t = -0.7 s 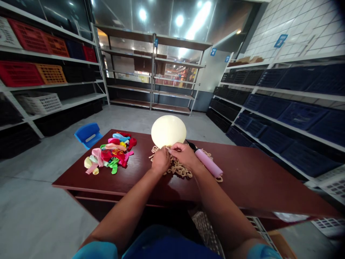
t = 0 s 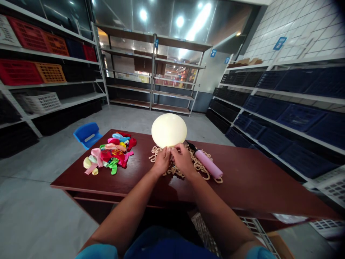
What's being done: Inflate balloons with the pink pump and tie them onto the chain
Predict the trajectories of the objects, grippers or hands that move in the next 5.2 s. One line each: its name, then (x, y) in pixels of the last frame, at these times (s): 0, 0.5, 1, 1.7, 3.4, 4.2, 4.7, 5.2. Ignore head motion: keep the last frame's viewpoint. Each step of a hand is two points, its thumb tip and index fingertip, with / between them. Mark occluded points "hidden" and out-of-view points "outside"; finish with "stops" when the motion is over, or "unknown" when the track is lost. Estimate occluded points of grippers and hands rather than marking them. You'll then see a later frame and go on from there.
cream balloon: (169, 130) (169, 130) (168, 129) (155, 137) (162, 131) hidden hidden hidden
pink balloon pump: (207, 163) (207, 163) (207, 163) (207, 163) (204, 162) (186, 171) (185, 170) (182, 169)
plain red balloon: (132, 143) (132, 143) (132, 143) (132, 143) (136, 142) (149, 148) (149, 148) (152, 150)
left hand: (170, 148)/(173, 152) (166, 150)/(169, 153) (166, 151)/(168, 155) (175, 154)/(173, 163) (137, 142)/(136, 141) (154, 146)/(153, 142) (157, 147)/(156, 143) (160, 147)/(160, 145)
right hand: (172, 149)/(173, 151) (169, 152)/(169, 151) (169, 152)/(171, 155) (176, 145)/(177, 148) (201, 147)/(201, 145) (195, 182)/(195, 168) (193, 181)/(192, 168) (190, 180)/(190, 166)

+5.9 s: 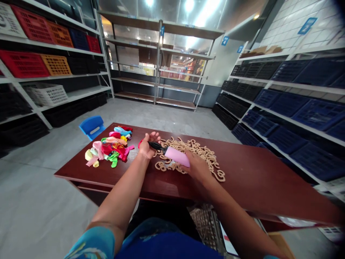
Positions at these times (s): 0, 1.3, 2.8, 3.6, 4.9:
pink balloon pump: (175, 155) (174, 144) (180, 143) (180, 142) (177, 143)
plain red balloon: (141, 144) (134, 130) (122, 123) (116, 121) (129, 126)
left hand: (147, 134)/(154, 136) (147, 124)/(150, 131) (139, 117)/(142, 122) (135, 115)/(138, 120) (148, 124)/(152, 129)
right hand: (182, 165)/(183, 152) (181, 150)/(183, 144) (187, 148)/(188, 144) stops

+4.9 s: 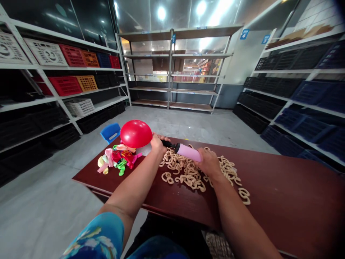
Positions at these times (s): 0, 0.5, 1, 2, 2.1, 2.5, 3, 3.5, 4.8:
pink balloon pump: (187, 152) (190, 153) (189, 151) (191, 150) (191, 150) (187, 152) (196, 150) (190, 151) (215, 155)
plain red balloon: (136, 134) (127, 138) (119, 128) (117, 116) (118, 119) (134, 137) (126, 131) (121, 126) (127, 136)
left hand: (155, 131)/(158, 137) (149, 131)/(152, 137) (143, 125)/(147, 131) (140, 115)/(144, 122) (142, 118)/(146, 124) (157, 131)/(161, 137) (149, 126)/(154, 133) (149, 126)/(153, 132) (151, 138)/(154, 145)
right hand: (197, 159)/(198, 152) (198, 159)/(200, 153) (198, 158)/(199, 151) (199, 157)/(200, 151) (199, 157)/(200, 151) (196, 158)/(197, 152) (203, 155)/(204, 148) (199, 156)/(200, 150) (219, 164)/(225, 152)

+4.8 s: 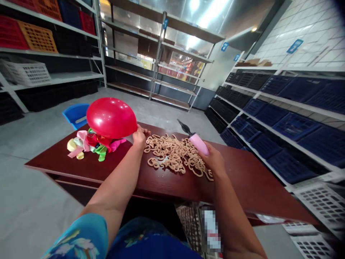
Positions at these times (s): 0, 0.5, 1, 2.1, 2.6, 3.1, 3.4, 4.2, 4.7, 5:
pink balloon pump: (197, 143) (196, 154) stops
plain red balloon: (111, 118) (137, 116) (162, 115) (182, 118) (140, 100) (166, 113) (166, 120) (172, 124) (168, 115) (177, 124)
short beige cord: hidden hidden hidden hidden hidden (168, 140) (169, 132) (171, 130) (168, 125) (149, 131)
right hand: (198, 151)/(203, 142) (195, 151)/(200, 146) (159, 141)/(158, 136) (163, 139)/(163, 136) (160, 146)/(158, 146) (173, 133)/(173, 134) (178, 131)/(178, 131) (183, 129)/(183, 129) (179, 121)/(178, 121) (152, 119)/(151, 113)

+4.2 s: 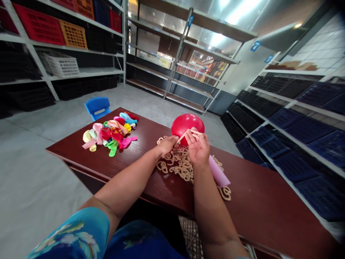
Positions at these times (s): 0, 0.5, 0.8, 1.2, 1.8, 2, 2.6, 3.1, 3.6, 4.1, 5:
plain red balloon: (188, 127) (184, 117) (194, 128) (182, 111) (195, 115) (193, 117) (179, 123) (180, 126) (178, 125) (179, 122) (181, 122)
short beige cord: (186, 134) (183, 128) (162, 132) (169, 130) (175, 136) (174, 137) (176, 138) stops
left hand: (180, 137)/(179, 142) (178, 135)/(178, 140) (176, 134)/(173, 138) (172, 130)/(170, 133) (176, 137)/(173, 138) (173, 135)/(173, 139) (173, 137)/(175, 143) (174, 138)/(175, 143) (176, 139)/(176, 143) stops
right hand: (201, 136)/(200, 135) (198, 126)/(197, 125) (169, 120)/(168, 113) (178, 135)/(176, 139) (177, 139)/(176, 139) (177, 139)/(177, 141) (179, 140)/(175, 139) (178, 140)/(178, 139) (178, 140)/(179, 143) (181, 139)/(182, 141) (181, 138)/(180, 139)

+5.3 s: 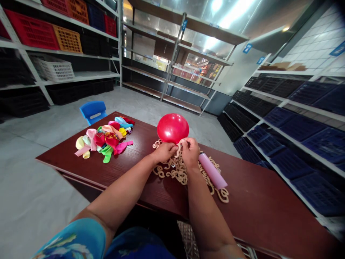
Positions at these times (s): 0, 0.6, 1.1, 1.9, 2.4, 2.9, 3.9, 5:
pink balloon pump: (211, 170) (211, 170) (211, 170) (211, 170) (211, 170) (204, 162) (191, 147) (179, 149)
plain red balloon: (173, 128) (177, 122) (179, 106) hidden hidden hidden hidden hidden
red balloon with yellow print: (111, 140) (111, 140) (111, 140) (111, 140) (132, 132) (165, 133) (147, 132) (148, 133)
short beige cord: (180, 145) (182, 144) (188, 129) hidden hidden hidden hidden hidden
left hand: (178, 147)/(175, 153) (177, 146)/(176, 150) (177, 147)/(176, 148) (161, 136)/(165, 138) (166, 139)/(169, 138) (159, 128)/(172, 134) (150, 128)/(152, 125) (157, 130)/(156, 128)
right hand: (184, 140)/(183, 141) (185, 140)/(184, 139) (191, 122)/(193, 124) (120, 141)/(113, 144) (136, 126)/(134, 124) (166, 136)/(163, 136) (193, 155)/(195, 147) (181, 156)/(184, 144)

